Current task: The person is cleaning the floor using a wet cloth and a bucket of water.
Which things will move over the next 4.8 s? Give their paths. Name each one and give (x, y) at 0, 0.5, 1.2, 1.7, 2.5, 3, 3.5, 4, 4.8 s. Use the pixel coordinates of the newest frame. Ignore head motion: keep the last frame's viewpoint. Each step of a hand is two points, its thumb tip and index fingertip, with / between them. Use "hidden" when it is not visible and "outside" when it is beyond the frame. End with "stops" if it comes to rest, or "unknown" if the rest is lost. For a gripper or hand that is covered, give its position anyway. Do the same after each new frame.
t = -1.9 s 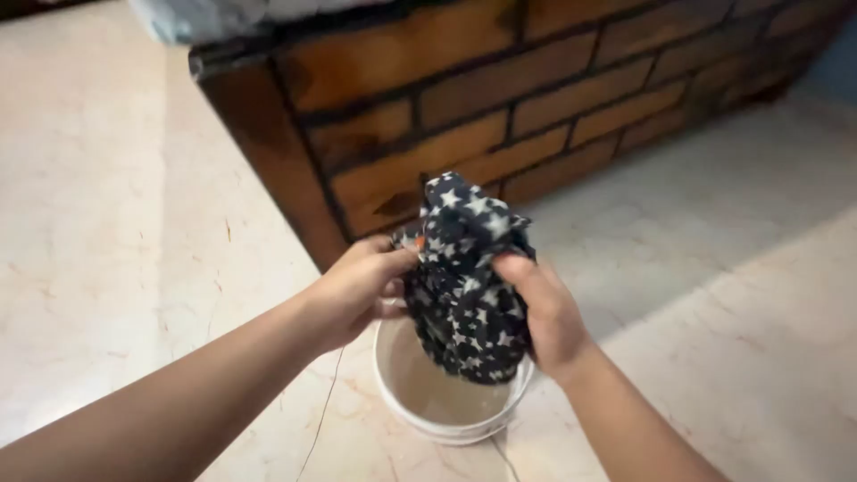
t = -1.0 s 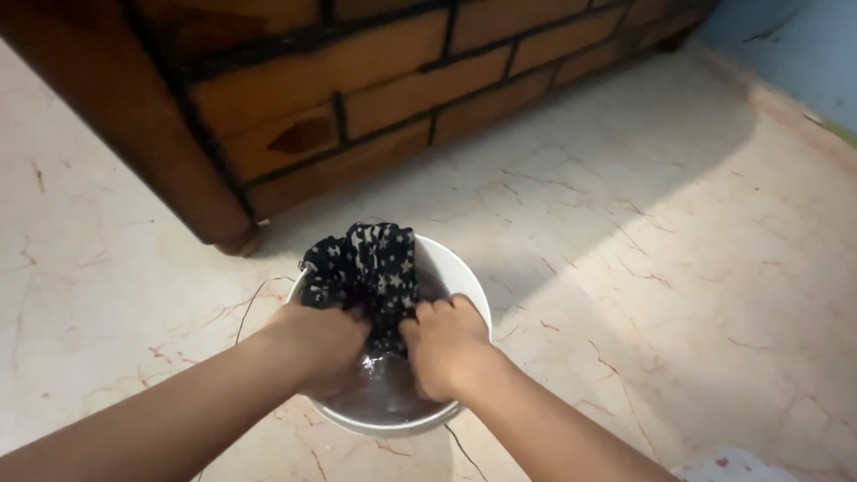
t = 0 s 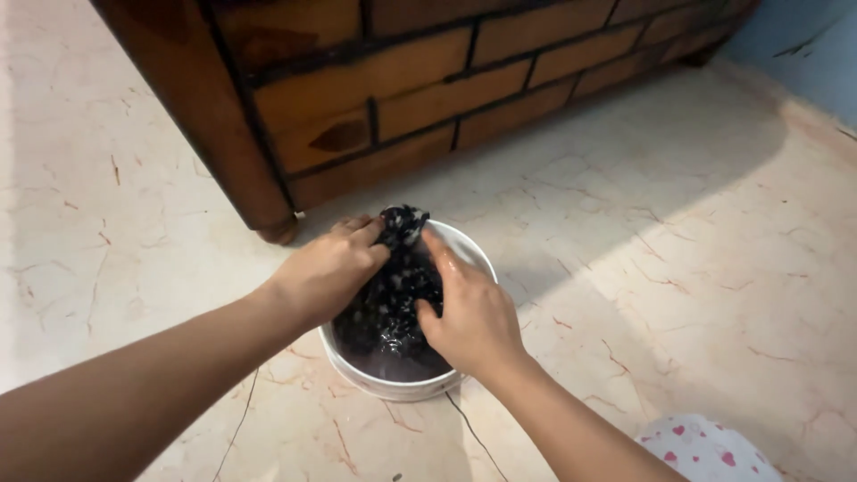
black cloth with white stars: (395, 278) (396, 261) (393, 299) (394, 362) (334, 293) (342, 245) (333, 280) (318, 270) (354, 253)
left hand: (357, 265)/(374, 254) (387, 325)/(405, 284) (359, 357)/(370, 344) (358, 300)/(364, 291) (295, 295)/(322, 257) (318, 269)/(323, 249) (302, 284)/(314, 260) (295, 215)/(274, 188) (351, 284)/(353, 238)
right hand: (424, 298)/(430, 241) (433, 315)/(426, 281) (406, 353)/(412, 345) (363, 369)/(369, 335) (355, 261)/(352, 253) (359, 214)/(354, 201) (375, 259)/(357, 218) (327, 247)/(342, 213) (384, 170)/(364, 172)

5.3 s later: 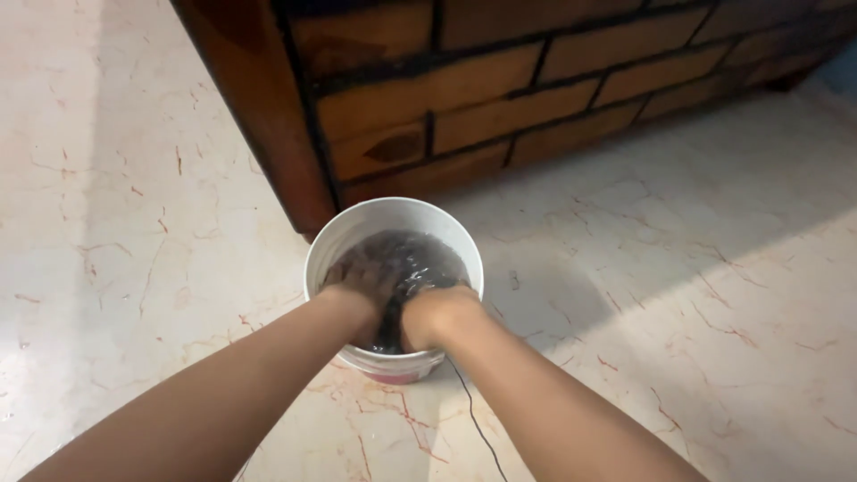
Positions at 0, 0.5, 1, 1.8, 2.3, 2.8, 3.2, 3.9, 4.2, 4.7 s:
black cloth with white stars: (396, 278) (389, 309) (389, 310) (381, 238) (385, 254) (391, 258) (385, 261) (389, 266) (400, 245) (378, 271)
left hand: (370, 331)/(392, 260) (391, 275)/(401, 242) (375, 275)/(384, 277) (350, 212)/(356, 157) (342, 260)/(359, 253) (367, 200)/(397, 218) (355, 209)/(361, 206) (388, 222)/(379, 206) (381, 190)/(377, 185) (345, 209)/(363, 218)
right hand: (417, 352)/(422, 339) (413, 287)/(411, 252) (404, 260)/(418, 248) (420, 207)/(367, 219) (438, 220)/(401, 213) (442, 223)/(382, 227) (423, 228)/(382, 228) (442, 237)/(405, 231) (459, 227)/(391, 223) (443, 237)/(415, 234)

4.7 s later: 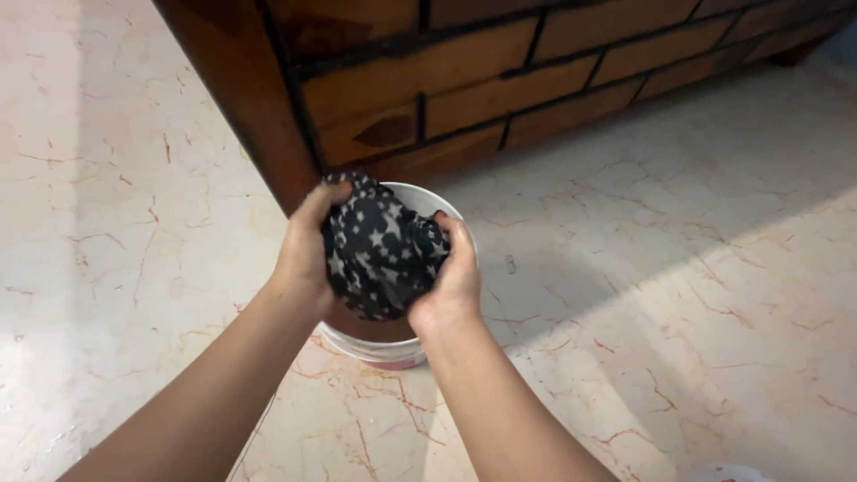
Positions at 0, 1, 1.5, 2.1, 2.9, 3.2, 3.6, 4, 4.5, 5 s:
black cloth with white stars: (382, 248) (398, 235) (357, 249) (401, 242) (431, 242) (443, 220) (448, 197) (476, 200) (473, 200) (467, 229)
left hand: (348, 183)/(367, 192) (369, 178)/(378, 176) (408, 164)/(427, 189) (430, 199)/(434, 222) (465, 266)/(455, 177) (462, 186)/(452, 156) (459, 191)/(438, 161) (494, 266)/(506, 156) (498, 169)/(478, 155) (475, 250)/(453, 165)
right hand: (448, 214)/(418, 211) (418, 196)/(416, 191) (353, 264)/(344, 247) (366, 303)/(360, 307) (534, 136)/(476, 128) (569, 140)/(473, 133) (547, 167)/(428, 169) (543, 122)/(432, 148) (487, 158)/(431, 161) (480, 193)/(439, 200)

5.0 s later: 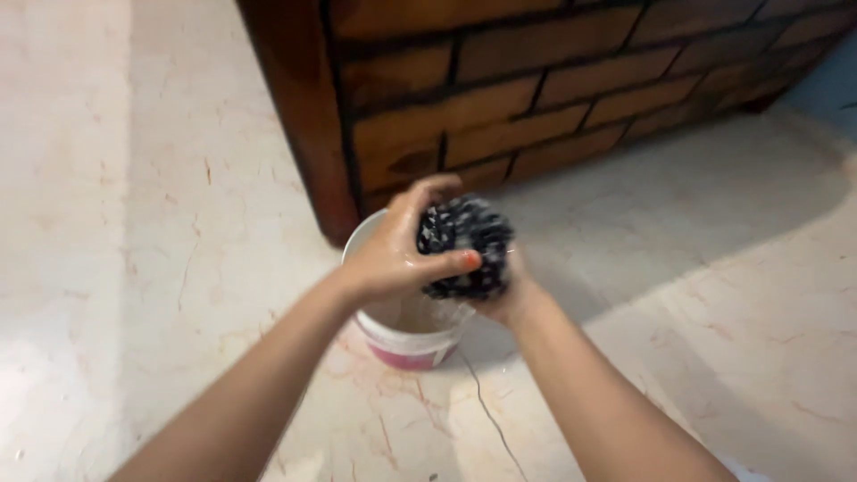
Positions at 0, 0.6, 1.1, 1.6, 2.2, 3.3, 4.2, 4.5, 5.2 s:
black cloth with white stars: (466, 245) (445, 270) (184, 319) (56, 228) (113, 227) (339, 191) (730, 171) (750, 223) outside
white and pink plastic bucket: (408, 297) (395, 296) (174, 338) outside outside (2, 229) hidden hidden hidden
left hand: (473, 263)/(453, 188) (331, 275)/(332, 270) (79, 340)/(69, 352) outside outside (294, 152)/(329, 162) (716, 158)/(684, 114) (725, 176)/(726, 159) (699, 253)/(725, 256)
right hand: (478, 214)/(441, 220) (484, 237)/(447, 240) (222, 258)/(180, 285) (96, 187)/(43, 193) (166, 203)/(126, 208) (357, 154)/(374, 156) (777, 203)/(784, 165) outside/(852, 195) (853, 448)/outside

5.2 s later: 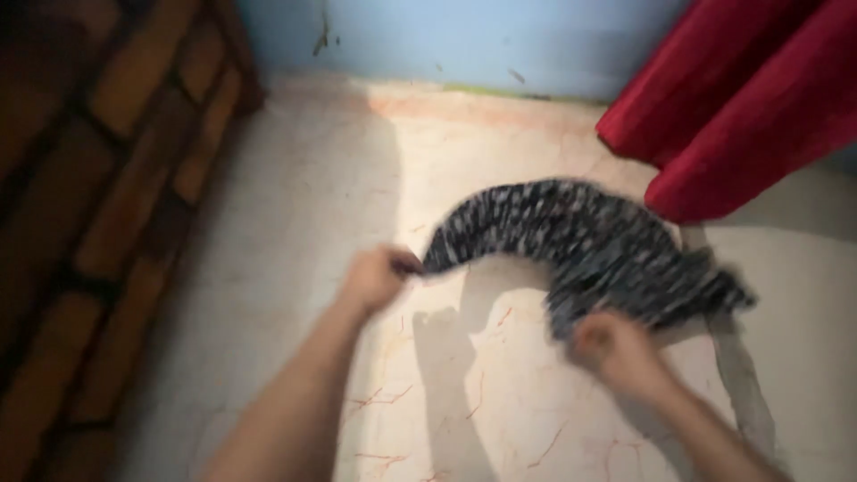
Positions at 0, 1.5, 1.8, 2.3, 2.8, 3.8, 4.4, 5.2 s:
black cloth with white stars: (589, 252) (493, 367) (498, 329) (401, 306) (452, 327) (456, 324) (503, 375) (449, 370)
left hand: (402, 282)/(421, 269) (357, 309)/(331, 275) (359, 314)/(331, 278) (330, 306)/(314, 282) (351, 325)/(338, 292) (359, 313)/(353, 281) (356, 315)/(354, 283) (362, 306)/(362, 276)
right hand: (583, 347)/(581, 338) (438, 446)/(446, 418) (485, 319)/(513, 301) (378, 367)/(383, 335) (473, 407)/(468, 379) (421, 339)/(418, 301) (527, 349)/(540, 322) (440, 381)/(440, 342)

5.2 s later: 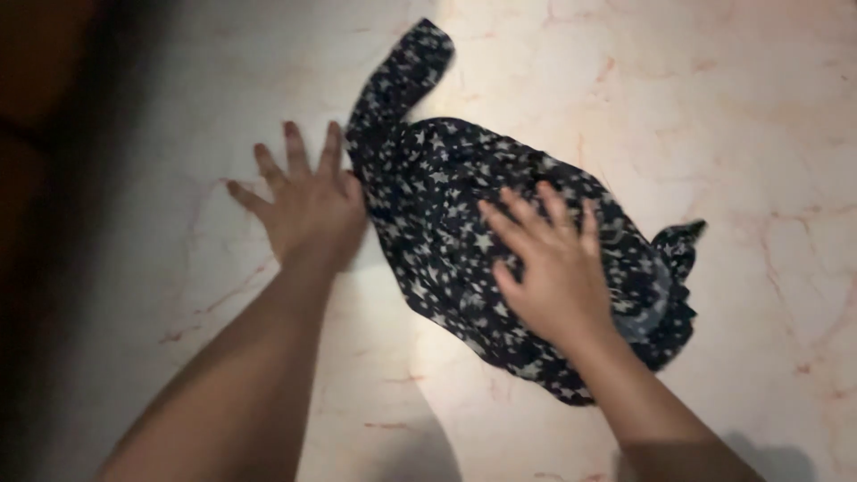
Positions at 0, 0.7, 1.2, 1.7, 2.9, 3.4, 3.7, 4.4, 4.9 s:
black cloth with white stars: (506, 241) (522, 164) (479, 238) (554, 211) (775, 180) outside outside (708, 184) (591, 149)
left hand: (346, 176)/(332, 126) (352, 189)/(332, 139) (349, 175)/(337, 135) (356, 181)/(340, 138) (664, 133)/(639, 89) (806, 198)/(809, 130) (756, 189)/(764, 119) (572, 140)/(605, 78) (522, 167)/(475, 133)
right hand: (495, 259)/(483, 201) (506, 106)/(505, 56) (461, 257)/(435, 202) (560, 130)/(575, 83) (790, 135)/(835, 69) outside (833, 238)/outside (671, 146)/(733, 88) (538, 176)/(549, 153)

